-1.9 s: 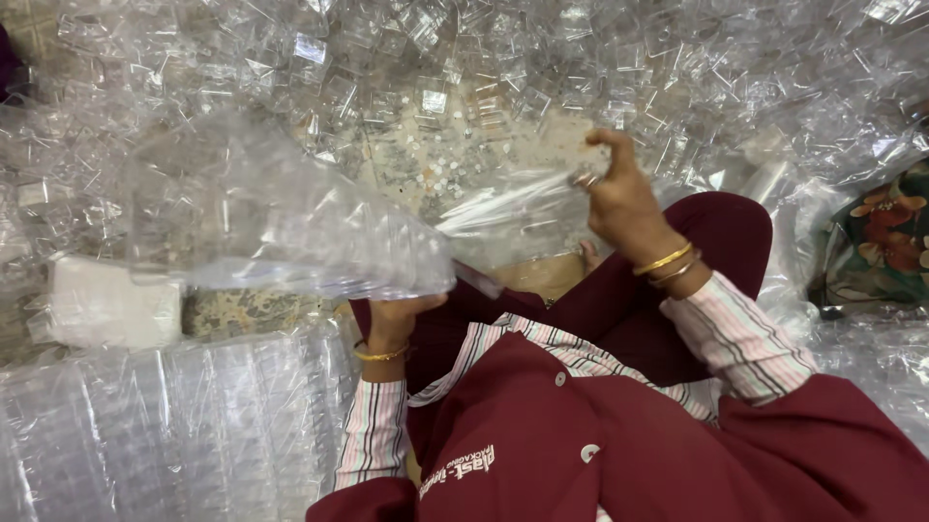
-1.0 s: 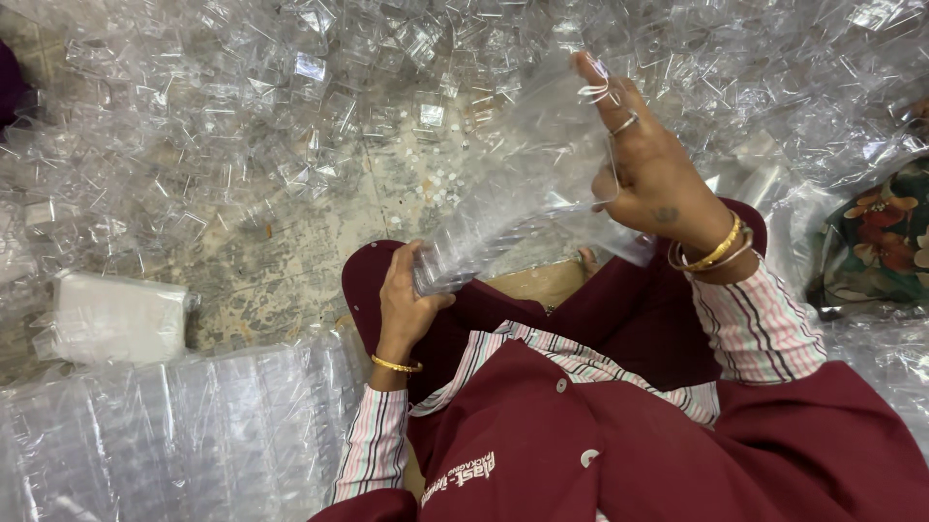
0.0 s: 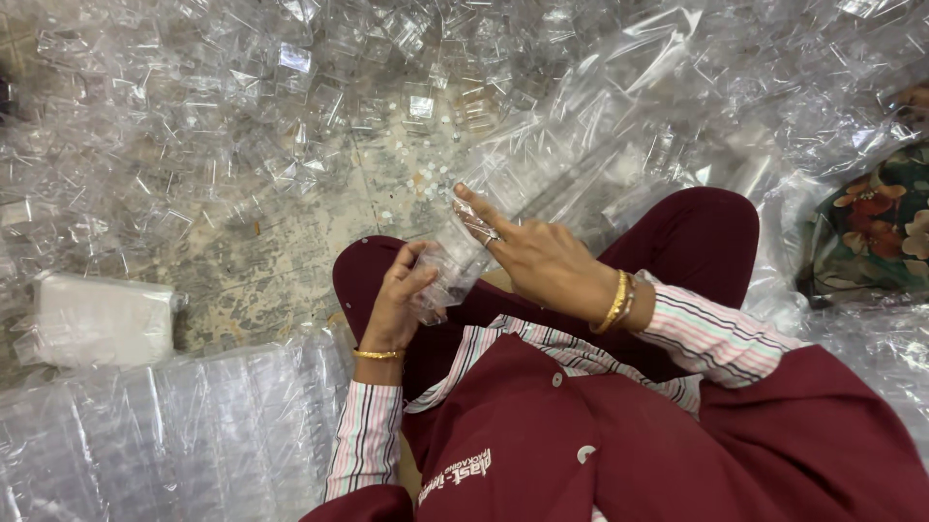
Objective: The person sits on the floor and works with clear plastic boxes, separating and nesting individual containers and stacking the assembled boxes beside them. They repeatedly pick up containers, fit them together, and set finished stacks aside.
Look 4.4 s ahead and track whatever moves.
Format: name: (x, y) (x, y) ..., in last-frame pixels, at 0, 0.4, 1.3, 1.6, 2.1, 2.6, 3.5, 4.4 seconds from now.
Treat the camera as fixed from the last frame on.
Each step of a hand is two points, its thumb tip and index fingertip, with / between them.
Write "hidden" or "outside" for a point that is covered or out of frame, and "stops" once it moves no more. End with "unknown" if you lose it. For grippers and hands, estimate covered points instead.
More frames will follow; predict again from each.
clear plastic bag: (581, 130) (513, 189) (502, 233) (512, 258) (529, 241) (538, 245) stops
long stack of clear plastic boxes: (515, 188) (513, 203) (517, 236) (540, 251) (552, 239) stops
stack of clear plastic boxes: hidden hidden hidden hidden hidden (571, 81) (562, 101) (562, 103)
left hand: (442, 272)/(436, 242) (496, 274)/(489, 244) (538, 285)/(533, 245) (553, 302)/(548, 257) (557, 242)/(562, 204) (496, 68)/(484, 36) (528, 73)/(542, 38) (508, 89)/(507, 75)
right hand: (520, 261)/(487, 231) (463, 315)/(400, 261) (496, 271)/(443, 246) (514, 150)/(498, 137) (523, 150)/(530, 112) (562, 96)/(574, 44) (560, 93)/(570, 66) (551, 109)/(558, 86)

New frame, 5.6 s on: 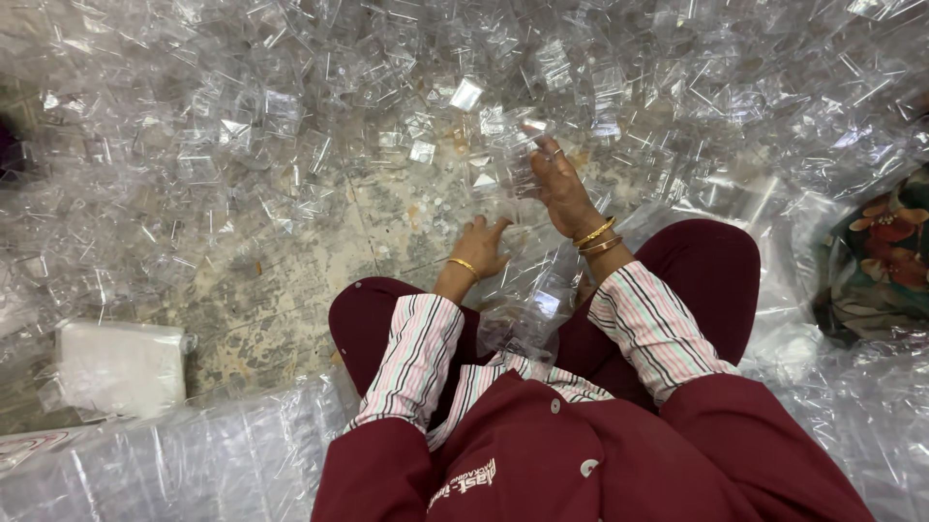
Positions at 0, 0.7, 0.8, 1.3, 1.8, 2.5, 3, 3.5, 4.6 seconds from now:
stack of clear plastic boxes: (515, 162) (481, 190) (483, 176) (504, 177) (499, 170) (480, 191) (479, 202) (472, 195) (347, 211)
left hand: (514, 248)/(508, 203) (450, 193)/(429, 162) (440, 175)/(419, 149) (500, 221)/(491, 186) (511, 239)/(507, 220) (369, 179)/(412, 164) (406, 201)/(425, 177) (454, 216)/(455, 184) (409, 200)/(358, 218)
right hand: (534, 149)/(520, 124) (480, 212)/(482, 155) (486, 193)/(487, 139) (502, 175)/(507, 121) (497, 182)/(502, 125) (485, 209)/(484, 156) (484, 241)/(475, 183) (488, 242)/(479, 191) (494, 219)/(519, 154)

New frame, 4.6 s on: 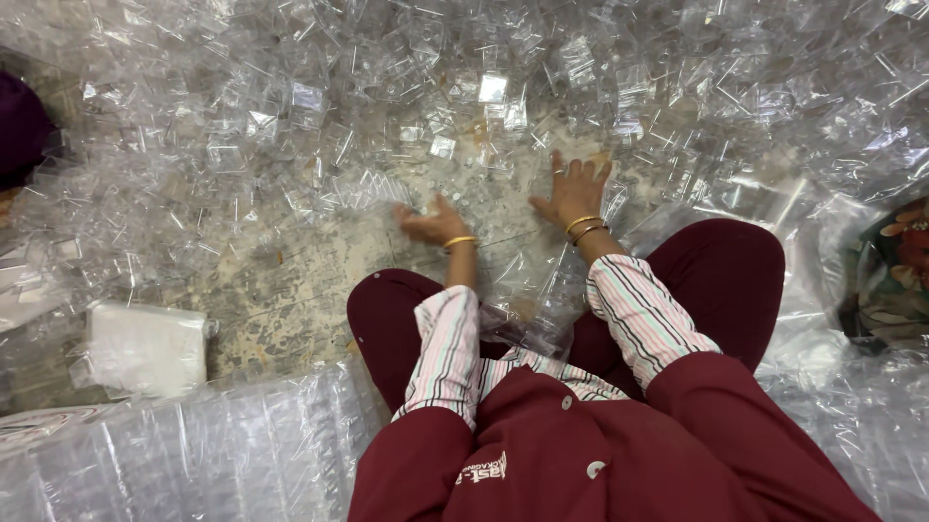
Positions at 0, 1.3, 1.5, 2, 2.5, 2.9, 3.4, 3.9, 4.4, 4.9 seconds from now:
stack of clear plastic boxes: hidden (591, 213) (610, 171) (648, 135) (621, 133) (606, 151) (632, 154) (626, 141) (607, 157) (579, 197)
left hand: (434, 172)/(383, 189) (546, 222)/(590, 187) (577, 175)/(622, 148) outside (560, 51)/(540, 34) (591, 168)/(581, 124) (519, 41)/outside (532, 46)/(500, 6) (521, 93)/(549, 41) (550, 229)/(624, 241)
right hand: (518, 194)/(546, 129) (583, 236)/(592, 173) (611, 192)/(623, 137) (664, 126)/(664, 104) (627, 155)/(638, 119) (613, 172)/(637, 124) (649, 147)/(657, 112) (649, 136)/(653, 103) (621, 164)/(632, 122) (578, 219)/(586, 153)

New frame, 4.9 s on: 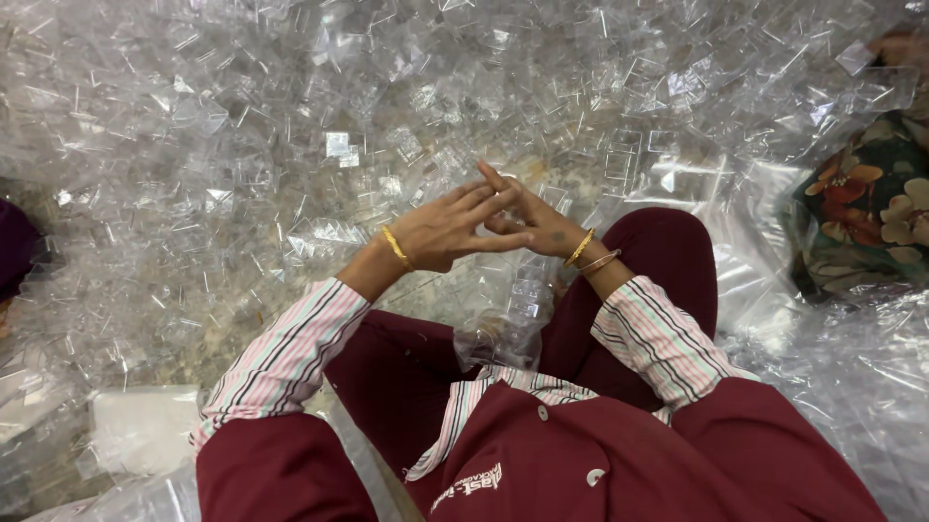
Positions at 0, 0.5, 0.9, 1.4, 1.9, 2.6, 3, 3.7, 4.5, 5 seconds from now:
clear plastic bag: (507, 304) (507, 304) (507, 304) (507, 304) (507, 304) (507, 304) (507, 304) (527, 298) (439, 388) (430, 377)
stack of clear plastic boxes: (322, 235) (322, 235) (322, 235) (317, 233) (334, 220) (311, 336) (383, 358) (359, 390) (402, 474) (375, 488)
stack of clear plastic boxes: (486, 203) (472, 189) (490, 163) (486, 165) (450, 252) (425, 309) (475, 270) (354, 323) (453, 392) (447, 375)
left hand: (469, 239)/(533, 238) (456, 196)/(409, 145) (333, 218)/(273, 264) (335, 216)/(287, 255) (332, 275)/(316, 224) (219, 456)/(162, 415) (335, 479)/(283, 427) (347, 519)/(291, 487) outside outside
right hand: (490, 224)/(487, 159) (496, 219)/(487, 169) (528, 183)/(513, 147) (519, 192)/(509, 149) (472, 281)/(452, 243) (453, 359)/(425, 344) (440, 378)/(395, 413) (453, 434)/(435, 428) outside (387, 519)/(345, 508)

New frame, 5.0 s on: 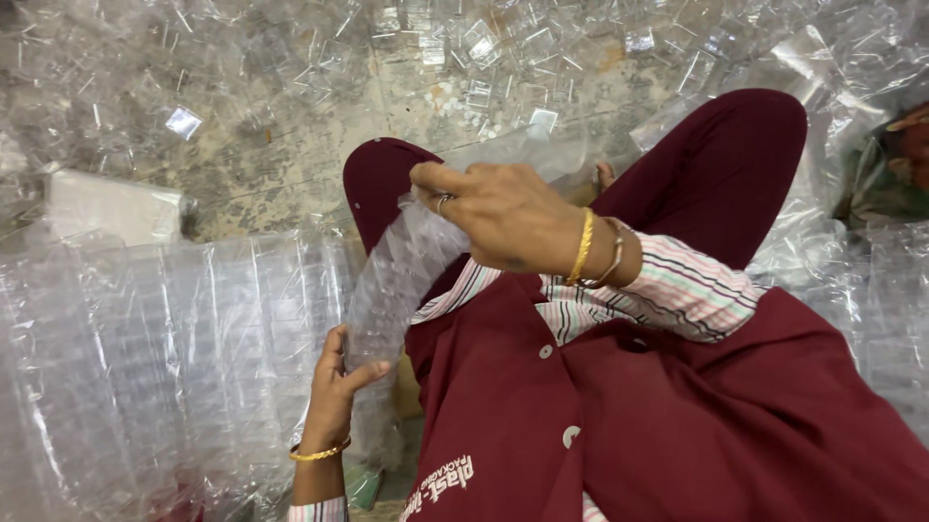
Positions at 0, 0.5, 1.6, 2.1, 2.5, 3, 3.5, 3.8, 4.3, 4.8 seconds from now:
clear plastic bag: (486, 181) (470, 209) (517, 194) stops
long stack of clear plastic boxes: hidden (504, 217) (539, 200) stops
stack of clear plastic boxes: (395, 283) (441, 214) (499, 199) stops
stack of clear plastic boxes: (510, 177) (515, 147) hidden (548, 115) stops
short stack of clear plastic boxes: hidden hidden hidden hidden hidden hidden hidden hidden (603, 15) outside
left hand: (386, 366)/(366, 323) (401, 295)/(374, 259) (422, 120)/(427, 98) (493, 80)/(504, 41) (500, 2)/outside (531, 26)/(498, 6) (484, 30)/(452, 26) (479, 32)/(448, 26) (518, 5)/outside outside
right hand: (478, 223)/(431, 202) (411, 301)/(375, 278) (536, 114)/(517, 106) (586, 66)/(576, 24) (597, 53)/(599, 4) (593, 76)/(598, 51) (594, 92)/(601, 76) (594, 109)/(612, 97) (584, 36)/(596, 2) outside

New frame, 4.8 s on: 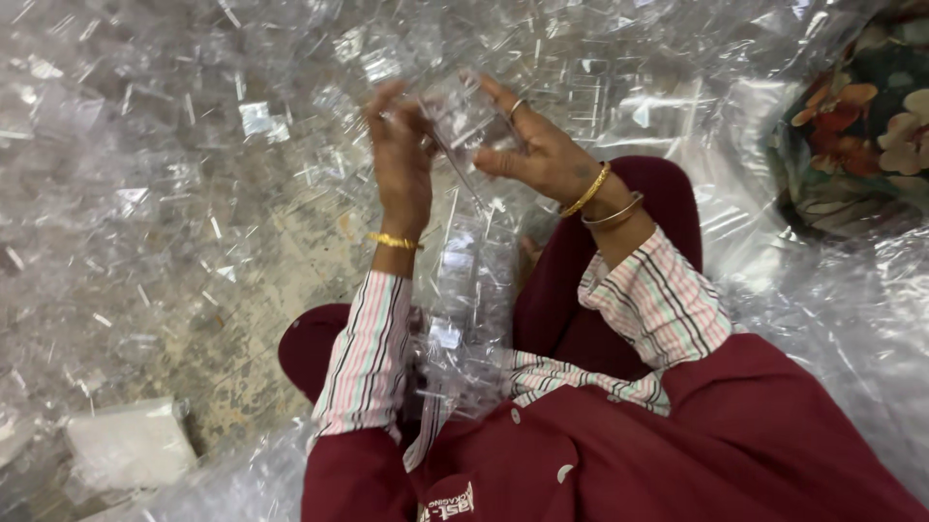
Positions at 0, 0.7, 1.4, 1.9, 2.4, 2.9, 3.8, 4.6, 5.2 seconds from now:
short stack of clear plastic boxes: (462, 119) (496, 98) (419, 110) (501, 63) (507, 67) (497, 72) (456, 111) (457, 126) (512, 144)
left hand: (434, 135)/(418, 96) (531, 89)/(542, 71) (424, 150)/(397, 91) (466, 168)/(437, 109) (459, 170)/(438, 149) (431, 198)/(427, 167) (382, 173)/(357, 144) (430, 185)/(405, 148) (448, 159)/(439, 148)
right hand: (482, 165)/(479, 76) (524, 73)/(515, 41) (463, 160)/(463, 79) (556, 64)/(481, 70) (551, 71)/(524, 23) (536, 76)/(512, 27) (476, 114)/(468, 63) (502, 121)/(449, 112) (546, 110)/(465, 149)

